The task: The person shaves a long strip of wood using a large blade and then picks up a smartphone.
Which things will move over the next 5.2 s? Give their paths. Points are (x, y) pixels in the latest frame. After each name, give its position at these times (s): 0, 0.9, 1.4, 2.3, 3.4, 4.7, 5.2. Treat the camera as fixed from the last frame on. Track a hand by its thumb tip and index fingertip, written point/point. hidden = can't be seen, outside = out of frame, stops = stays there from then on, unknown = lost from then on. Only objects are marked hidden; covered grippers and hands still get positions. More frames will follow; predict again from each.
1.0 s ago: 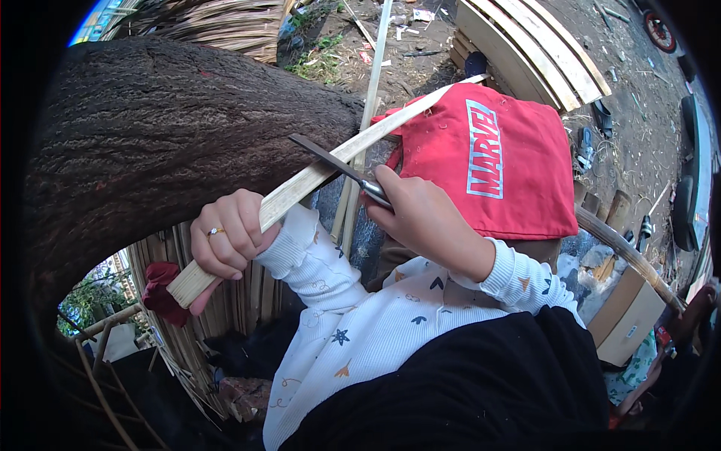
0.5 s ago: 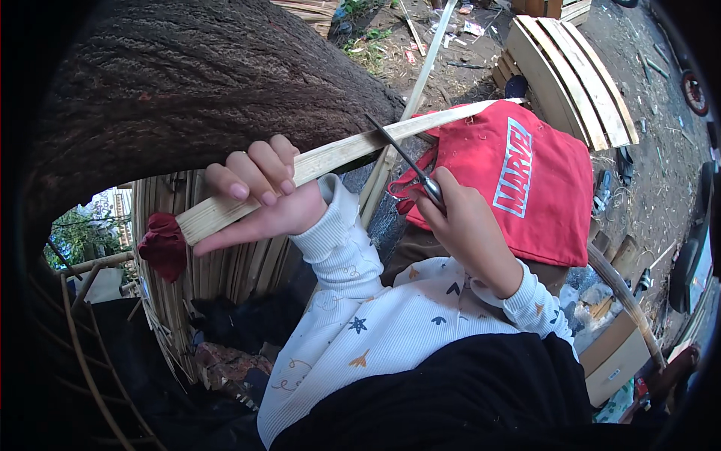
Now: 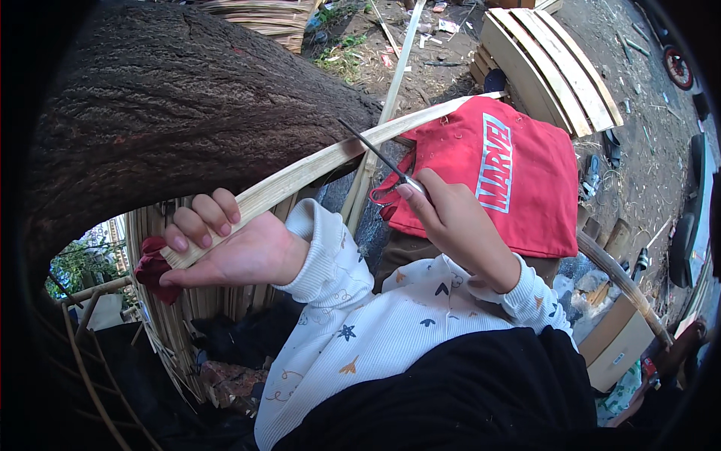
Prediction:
long pale wooden strip: (315, 166) (327, 167) (328, 174) (321, 170) (292, 187) (327, 158) (336, 148)
large metal knife: (399, 174) (377, 164) (415, 130) (380, 154) (413, 125) (388, 160) (450, 133)
left hand: (157, 279)/(189, 236) (168, 221)/(207, 242) (192, 218)/(207, 245) (187, 202)/(204, 229) (181, 295)/(214, 243) (159, 256)/(192, 235) (163, 231)/(192, 224)
right hand: (405, 189)/(429, 194) (378, 179)/(403, 177) (410, 142)/(433, 152) (380, 169)/(402, 171) (410, 146)/(427, 149) (390, 174)/(416, 171) (444, 138)/(463, 150)

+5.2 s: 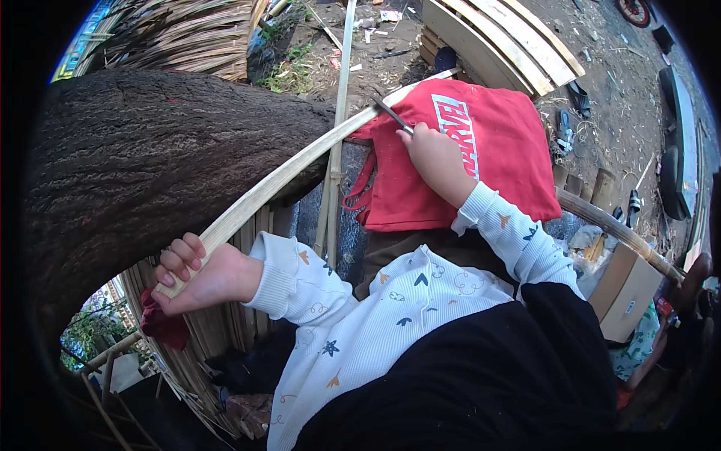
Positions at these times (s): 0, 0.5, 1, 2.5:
long pale wooden strip: (287, 171) (287, 170) (287, 168) (302, 179)
large metal knife: (403, 125) (379, 126) (396, 110) (394, 105)
right hand: (399, 132)/(421, 138) (376, 135)/(398, 144) (385, 123)/(401, 134) (402, 133)/(401, 128)

